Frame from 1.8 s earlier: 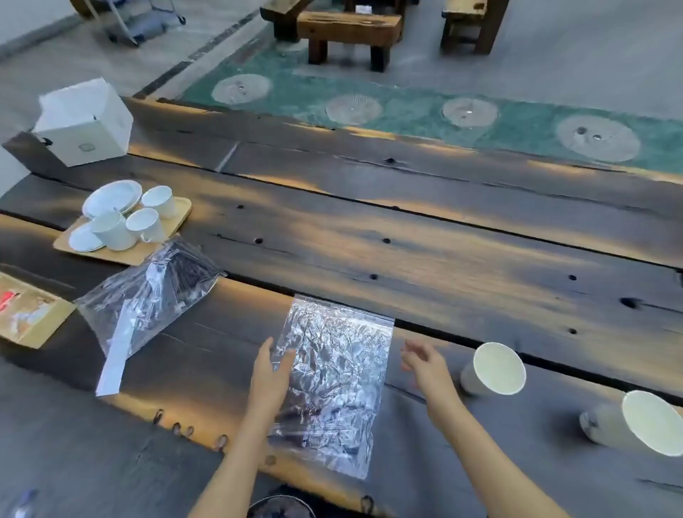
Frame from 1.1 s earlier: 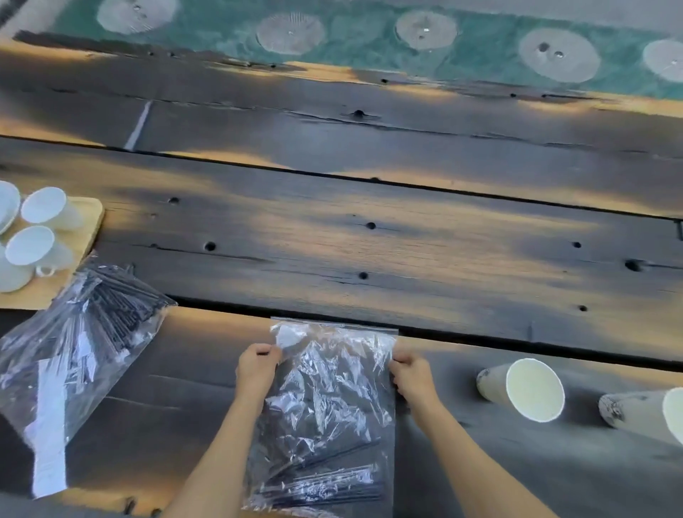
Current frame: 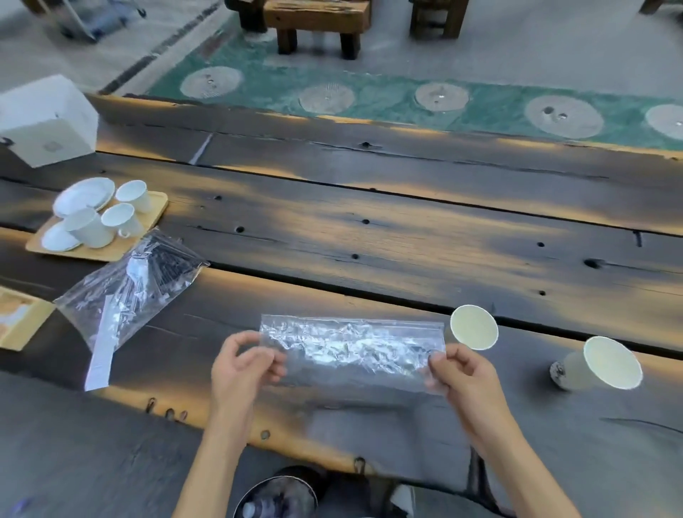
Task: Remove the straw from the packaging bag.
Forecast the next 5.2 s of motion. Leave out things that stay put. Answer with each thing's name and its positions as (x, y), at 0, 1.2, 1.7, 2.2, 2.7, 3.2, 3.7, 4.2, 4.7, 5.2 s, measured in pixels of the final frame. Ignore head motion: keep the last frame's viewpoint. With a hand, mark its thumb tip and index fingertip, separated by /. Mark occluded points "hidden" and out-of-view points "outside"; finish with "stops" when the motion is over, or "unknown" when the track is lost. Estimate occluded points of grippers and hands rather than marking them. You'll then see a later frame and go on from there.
clear plastic packaging bag: (352, 368) (402, 431) (363, 472) (381, 511) (403, 484) (382, 436) (396, 437) (391, 462) (378, 468) (375, 451)
bunch of unwrapped black straws: hidden (362, 498) outside (348, 517) (350, 513) (353, 509) (461, 499) outside outside outside
bunch of plastic-wrapped straws: hidden (363, 494) hidden hidden hidden (353, 505) hidden hidden hidden hidden
left hand: (270, 354)/(265, 337) (289, 373)/(296, 372) (345, 413)/(342, 376) (354, 423)/(323, 368) (385, 409)/(377, 414) (301, 352)/(318, 371) (308, 362)/(315, 321) (361, 364)/(357, 382) (333, 341)/(337, 370) (363, 349)/(371, 320)
right hand: (429, 354)/(433, 368) (541, 402)/(571, 375) (336, 426)/(355, 415) (381, 390)/(388, 420) (392, 374)/(398, 387) (496, 418)/(473, 366) (505, 377)/(503, 396) (482, 383)/(484, 410) (451, 391)/(458, 417) (453, 396)/(456, 422)

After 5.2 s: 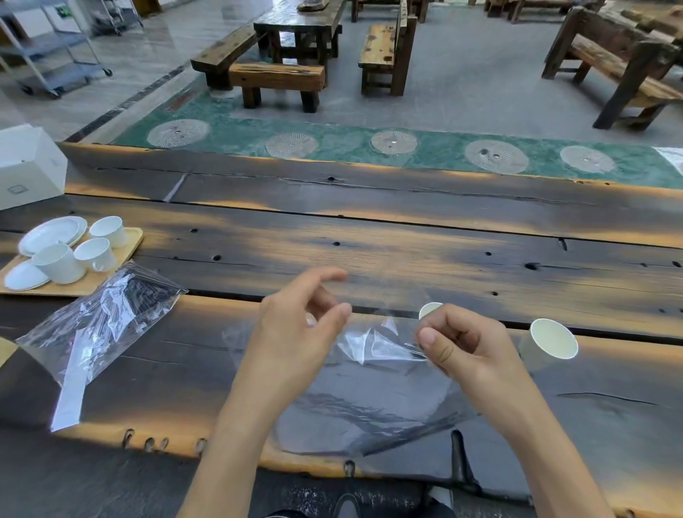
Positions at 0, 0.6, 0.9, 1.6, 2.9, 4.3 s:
clear plastic packaging bag: (363, 385) (371, 263) (383, 246) (378, 301) (378, 319) (427, 382)
bunch of unwrapped black straws: (411, 436) (369, 367) (359, 355) (286, 351) (275, 349) (281, 369)
bunch of plastic-wrapped straws: hidden (371, 365) (361, 355) (284, 343) (277, 343) (287, 358)
left hand: (347, 305)/(351, 277) (319, 335)/(294, 326) (355, 333)/(363, 330) (297, 334)/(294, 320) (293, 332)/(289, 317) (298, 335)/(307, 318)
right hand: (419, 331)/(423, 351) (448, 237)/(439, 246) (489, 224)/(480, 234) (528, 290)/(517, 253) (503, 323)/(499, 323) (353, 364)/(341, 319)

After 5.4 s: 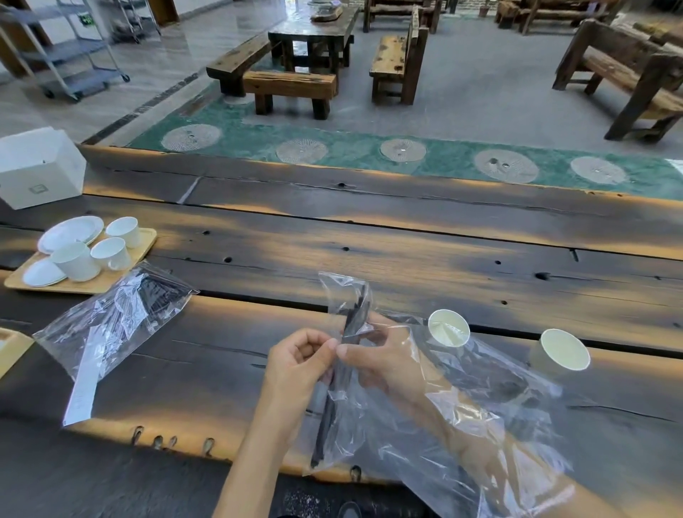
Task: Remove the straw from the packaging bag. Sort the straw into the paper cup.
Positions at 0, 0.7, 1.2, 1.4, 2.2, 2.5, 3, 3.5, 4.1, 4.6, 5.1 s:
clear plastic packaging bag: (443, 406) (427, 407) (390, 368) (353, 350) (269, 338) (245, 333) stops
bunch of unwrapped black straws: (337, 385) (346, 390) (383, 364) (415, 333) (400, 301) (384, 356) (375, 379) (367, 376) (371, 375) (367, 376) (368, 370)
bunch of plastic-wrapped straws: (340, 378) (350, 384) (387, 358) (421, 328) (403, 291) (381, 344) (375, 363) (379, 359) stops
left hand: (334, 343)/(336, 349) (312, 336)/(317, 341) (277, 321)/(284, 341) (254, 343)/(261, 348) (238, 391)/(242, 388) (251, 392)/(253, 391) (334, 391)/(336, 384) (353, 373)/(351, 377) (376, 367)/(360, 368) (367, 373)/(363, 375) (365, 372)/(362, 371)
right hand: (333, 347)/(337, 334) (349, 345)/(362, 352) (421, 336)/(398, 344) (421, 325)/(422, 328) (411, 287)/(411, 290) (384, 333)/(388, 333) (384, 343)/(386, 347) (417, 396)/(407, 396) (400, 380)/(393, 381) (387, 370)/(391, 374) (386, 372)/(395, 374)

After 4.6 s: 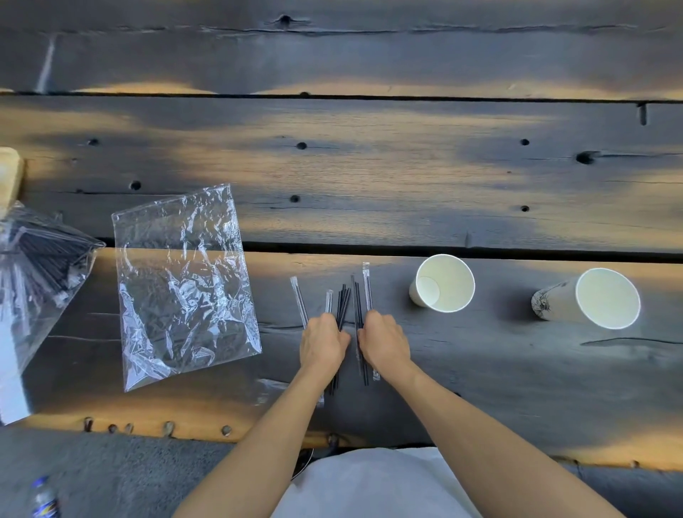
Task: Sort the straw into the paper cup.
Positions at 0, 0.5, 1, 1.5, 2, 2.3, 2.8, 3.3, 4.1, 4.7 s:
bunch of unwrapped black straws: (339, 336) (340, 331) (343, 332) (346, 337) (353, 336) (356, 340) (381, 333) (400, 354) (492, 273) (461, 282)
left hand: (339, 334)/(334, 338) (337, 333)/(334, 331) (339, 332)/(336, 334) (351, 325)/(345, 331) (351, 318)/(358, 317) (350, 327)/(359, 310) (370, 374)/(381, 394) (398, 377)/(406, 402) (330, 344)/(337, 343) (303, 342)/(296, 329)
right hand: (364, 327)/(370, 331) (362, 334)/(372, 339) (362, 334)/(366, 331) (355, 329)/(356, 333) (348, 339)/(347, 344) (344, 344)/(343, 349) (387, 282)/(378, 299) (422, 281)/(422, 318) (519, 260)/(514, 271) (417, 320)/(404, 316)

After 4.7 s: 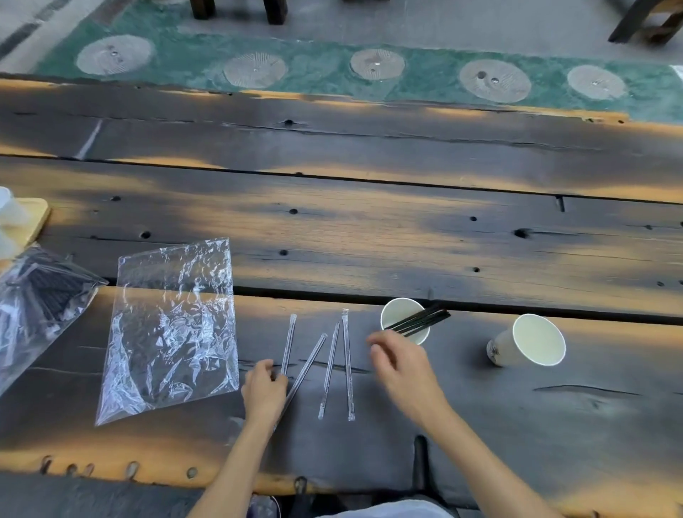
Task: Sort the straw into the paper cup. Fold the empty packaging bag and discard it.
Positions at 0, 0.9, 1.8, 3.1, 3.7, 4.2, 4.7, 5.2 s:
clear plastic packaging bag: (173, 329) (173, 329) (173, 329) (173, 329) (173, 329) (174, 329) (245, 355) (280, 362)
bunch of plastic-wrapped straws: (318, 367) (329, 374) (346, 314) (575, 356) (556, 348) (563, 349) stops
left hand: (280, 379)/(274, 368) (326, 380)/(331, 372) (305, 333)/(318, 342) (412, 326)/(421, 329) (379, 324)/(386, 326) (235, 393)/(214, 370) (306, 421)/(303, 393) (269, 425)/(239, 388)
right hand: (378, 346)/(367, 343) (333, 366)/(328, 376) (337, 309)/(340, 312) (612, 349)/(607, 351) (605, 330)/(602, 314) (349, 336)/(338, 338) (329, 347)/(325, 348) (322, 343)/(319, 337)

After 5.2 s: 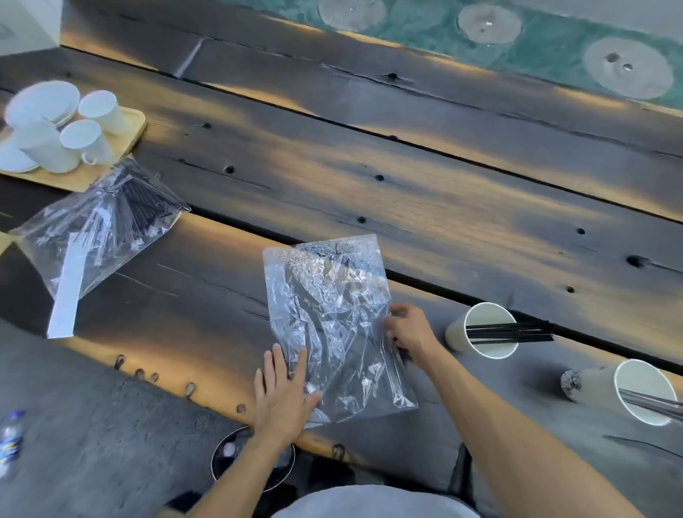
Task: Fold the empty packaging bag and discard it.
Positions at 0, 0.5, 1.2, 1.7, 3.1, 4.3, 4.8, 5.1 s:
clear plastic packaging bag: (336, 329) (349, 334) (353, 333) (360, 339) (349, 364) (339, 350) (331, 347) (324, 346)
left hand: (319, 387)/(297, 345) (308, 407)/(287, 353) (308, 351)/(281, 312) (275, 245)/(306, 265) (287, 374)/(293, 321) (286, 333)/(279, 309) (272, 304)/(278, 298) (270, 299)/(276, 294)
right hand: (388, 324)/(385, 317) (400, 330)/(406, 331) (399, 285)/(394, 279) (408, 311)/(402, 306) (413, 324)/(406, 329) (397, 304)/(396, 308) (392, 312)/(385, 303) (382, 321)/(378, 309)

